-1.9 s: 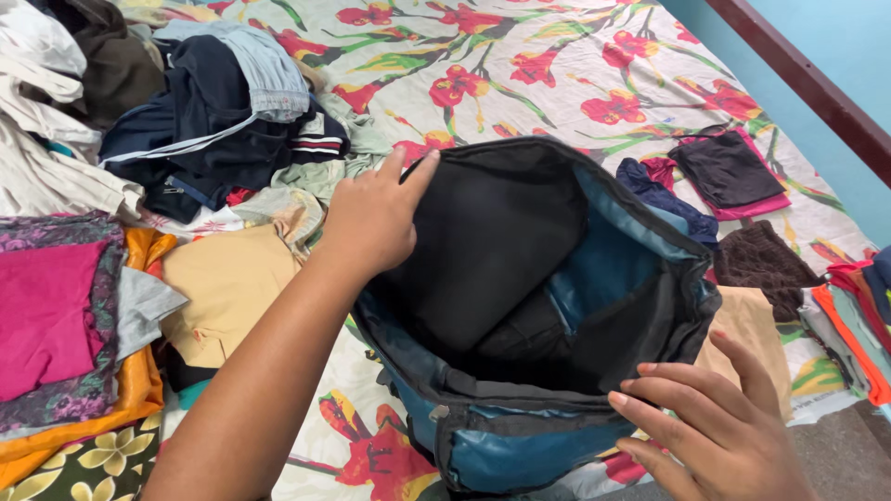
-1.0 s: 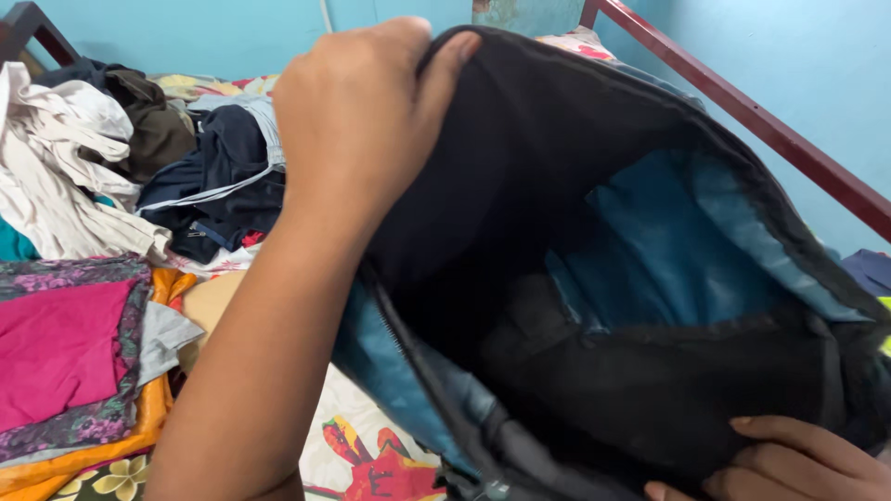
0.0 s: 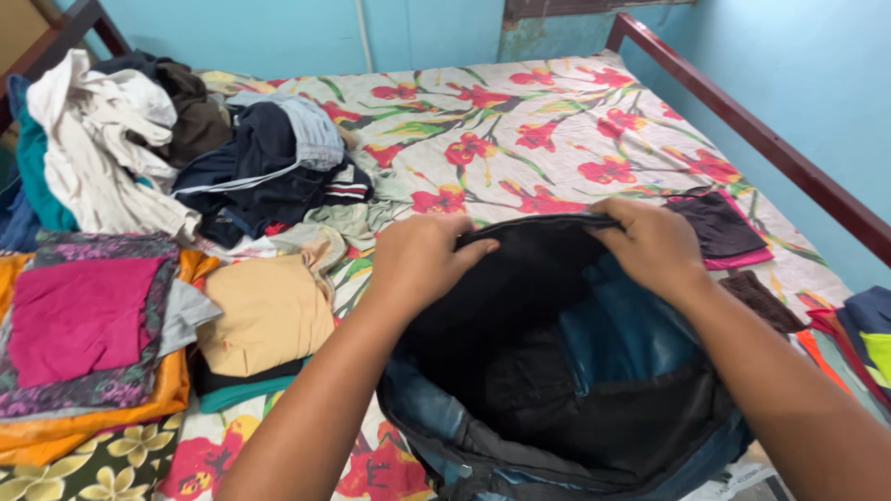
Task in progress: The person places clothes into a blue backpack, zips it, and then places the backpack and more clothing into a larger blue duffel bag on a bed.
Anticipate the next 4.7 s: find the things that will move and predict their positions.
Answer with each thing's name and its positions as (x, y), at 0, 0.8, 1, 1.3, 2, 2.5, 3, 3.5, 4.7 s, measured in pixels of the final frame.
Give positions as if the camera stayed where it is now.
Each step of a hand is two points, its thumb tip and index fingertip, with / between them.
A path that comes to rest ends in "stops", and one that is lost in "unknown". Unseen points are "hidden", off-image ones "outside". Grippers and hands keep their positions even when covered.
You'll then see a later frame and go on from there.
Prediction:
blue and black backpack: (557, 369) (563, 381) (562, 383) (562, 371) (544, 352) (528, 329) (522, 330) (528, 337) (537, 387)
tan drawstring shorts: (766, 317) (766, 317) (766, 317) (766, 317) (766, 317) (766, 317) (766, 317) (757, 345) (620, 250)
left hand: (494, 249)/(467, 242) (438, 266)/(427, 273) (422, 288)/(397, 273) (425, 319)/(411, 307) (518, 250)/(500, 239) (503, 216)/(477, 206) (514, 217)/(488, 209) (519, 222)/(494, 215) (504, 240)/(494, 218)
right hand: (590, 229)/(593, 209) (582, 237)/(587, 237) (586, 235)/(591, 232) (590, 223)/(587, 222) (625, 333)/(619, 274) (766, 405)/(750, 360) (669, 419)/(691, 387) (707, 436)/(697, 395) (772, 242)/(734, 189)

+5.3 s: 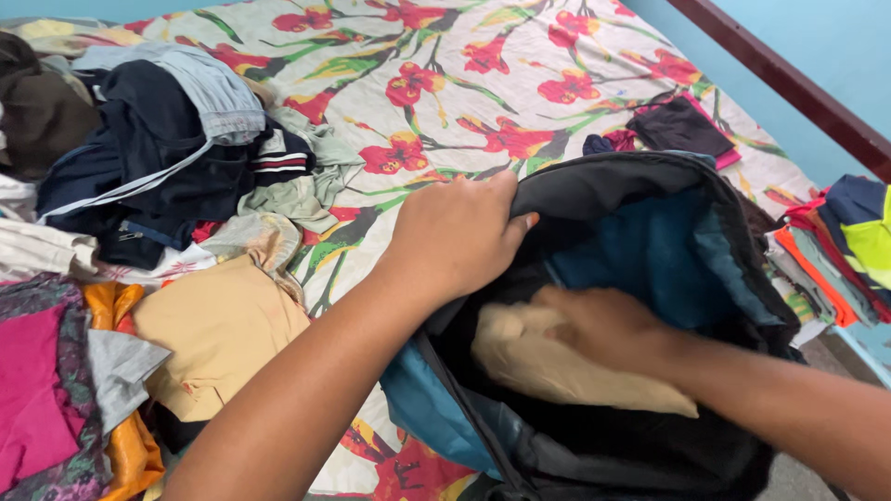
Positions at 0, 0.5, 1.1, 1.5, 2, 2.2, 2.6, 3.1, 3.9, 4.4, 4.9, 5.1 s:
blue and black backpack: (599, 334) (596, 330) (558, 325) (536, 323) (544, 307) (538, 307) (486, 313) stops
tan drawstring shorts: (564, 362) (541, 303) (535, 344) (535, 344) hidden hidden hidden hidden hidden hidden hidden hidden
magenta top: (31, 397) (31, 397) (31, 397) (31, 397) (31, 397) (31, 397) (31, 397) (31, 397) (31, 397) (11, 380) outside outside
left hand: (532, 220)/(497, 205) (518, 198)/(490, 186) (492, 213)/(456, 177) (465, 265)/(433, 196) (541, 399)/(494, 350) (551, 438)/(511, 385) outside/(343, 491) outside outside outside outside outside
right hand: (556, 336)/(543, 308) (519, 312)/(517, 304) (647, 363)/(632, 300) (685, 433)/(681, 375) (657, 450)/(644, 392) (617, 456)/(604, 405) (528, 485)/(515, 440) outside outside/(86, 455) (49, 474)/(59, 416) outside outside

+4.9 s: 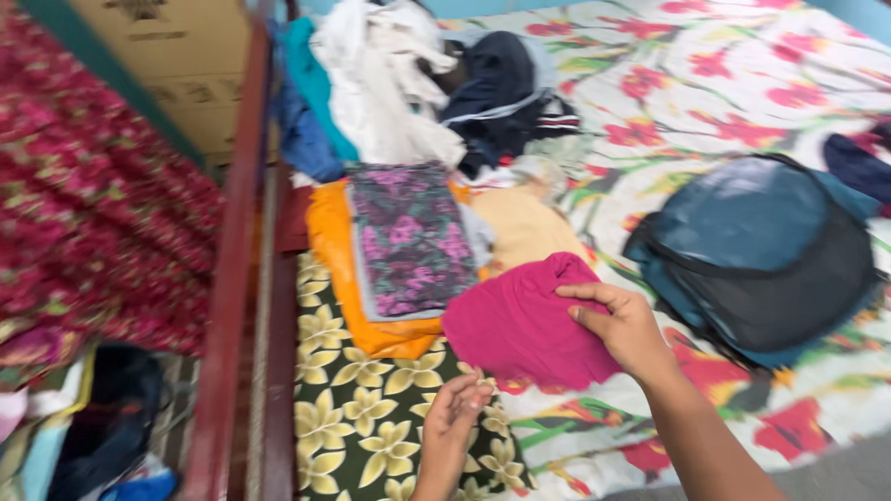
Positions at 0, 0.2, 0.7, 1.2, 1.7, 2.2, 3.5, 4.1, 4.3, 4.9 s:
magenta top: (529, 327) (653, 399) outside outside outside outside outside outside stops
left hand: (478, 401)/(478, 381) (606, 415)/(597, 390) (822, 444)/(851, 424) outside outside outside outside outside outside (881, 335)/(858, 297)
right hand: (574, 314)/(562, 296) (669, 365)/(654, 336) outside outside outside outside outside outside outside outside

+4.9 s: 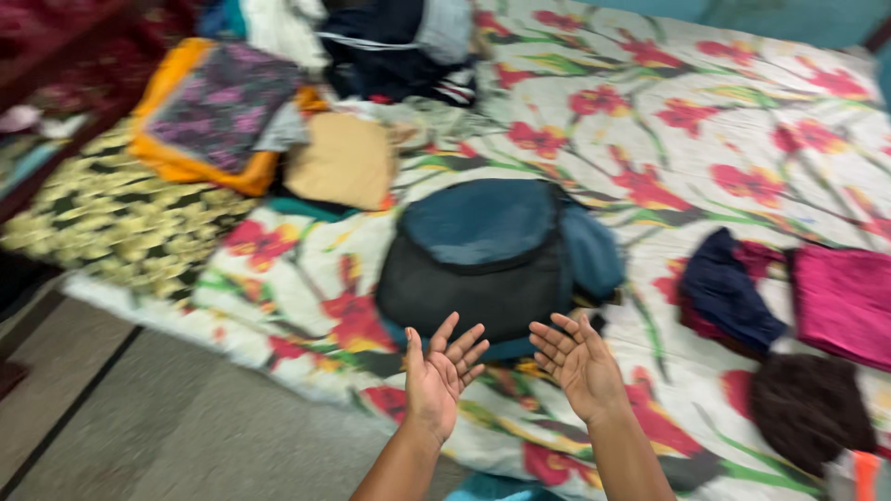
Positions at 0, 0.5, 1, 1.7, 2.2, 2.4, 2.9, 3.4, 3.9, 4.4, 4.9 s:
purple floral garment: (223, 104) (223, 104) (223, 104) (223, 104) (223, 104) (223, 104) (223, 104) (235, 80) (256, 123) (238, 106) (271, 126)
left hand: (408, 328)/(458, 311) (128, 402)/(206, 347) (89, 307)/(156, 266) (109, 186)/(165, 170) (110, 149)/(167, 147) (128, 140)/(181, 144) (173, 130)/(194, 141) (197, 113)/(199, 121) (198, 161)/(201, 163) (211, 168)/(208, 174) (231, 155)/(236, 156)
right hand: (586, 316)/(554, 316) (365, 292)/(343, 303) (316, 205)/(302, 221) (316, 171)/(307, 180) (266, 163)/(261, 170) (277, 161)/(276, 166) (273, 158)/(280, 163) (267, 156)/(271, 156) (304, 193)/(308, 195) (199, 169)/(207, 128) (263, 130)/(261, 119)

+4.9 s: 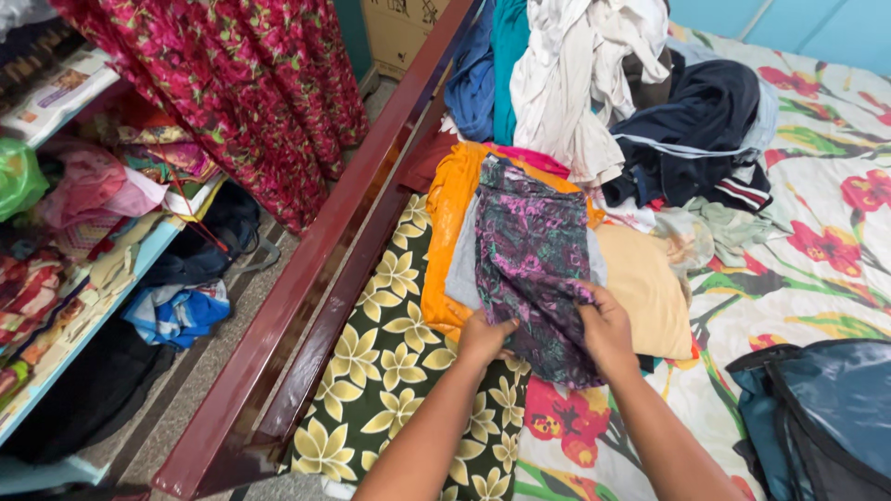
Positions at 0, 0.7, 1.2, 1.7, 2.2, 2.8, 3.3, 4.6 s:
blue and black backpack: (819, 420) (819, 420) (819, 420) (819, 420) (819, 420) (819, 420) (867, 476) outside
purple floral garment: (536, 267) (511, 299) (517, 318) (565, 423) (471, 362) (564, 337) stops
left hand: (516, 321)/(507, 312) (526, 372)/(524, 350) (511, 382)/(523, 372) (496, 360)/(493, 332) (427, 296)/(393, 261) (638, 438)/(614, 378) (750, 393)/(709, 347) outside
right hand: (582, 302)/(571, 285) (553, 377)/(527, 350) (568, 417)/(552, 371) outside/(593, 470) outside/(473, 464) outside/(770, 494) outside outside

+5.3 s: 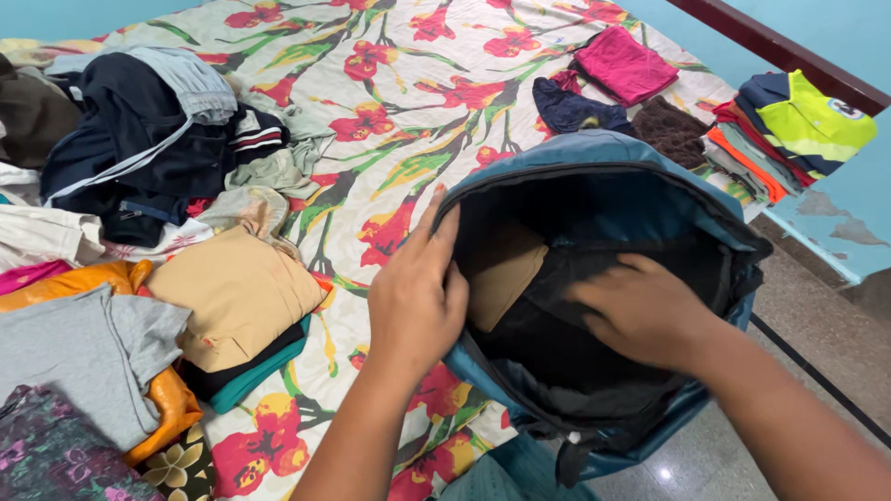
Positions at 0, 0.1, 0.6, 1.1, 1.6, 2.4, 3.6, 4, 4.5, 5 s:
blue and black backpack: (599, 299) (595, 299) (600, 230) (605, 229) (556, 277) (481, 235) (481, 235) (501, 239) (519, 231) (540, 242)
tan drawstring shorts: (501, 276) (501, 276) (507, 258) (532, 220) (508, 156) (219, 418) (139, 422) stops
left hand: (446, 274)/(451, 207) (447, 278)/(447, 204) (449, 284)/(437, 213) (461, 235)/(446, 167) (406, 254)/(392, 233) (237, 405)/(228, 375) (463, 276)/(441, 244) (426, 196)/(425, 208) (324, 167)/(294, 167) (491, 202)/(450, 189)
right hand: (593, 326)/(571, 297) (562, 308)/(542, 282) (468, 304)/(469, 290) (491, 295)/(478, 289) (573, 140)/(533, 131) (321, 409)/(285, 418) (547, 284)/(566, 239) (568, 248)/(578, 239) (656, 242)/(657, 227) (661, 272)/(662, 257)

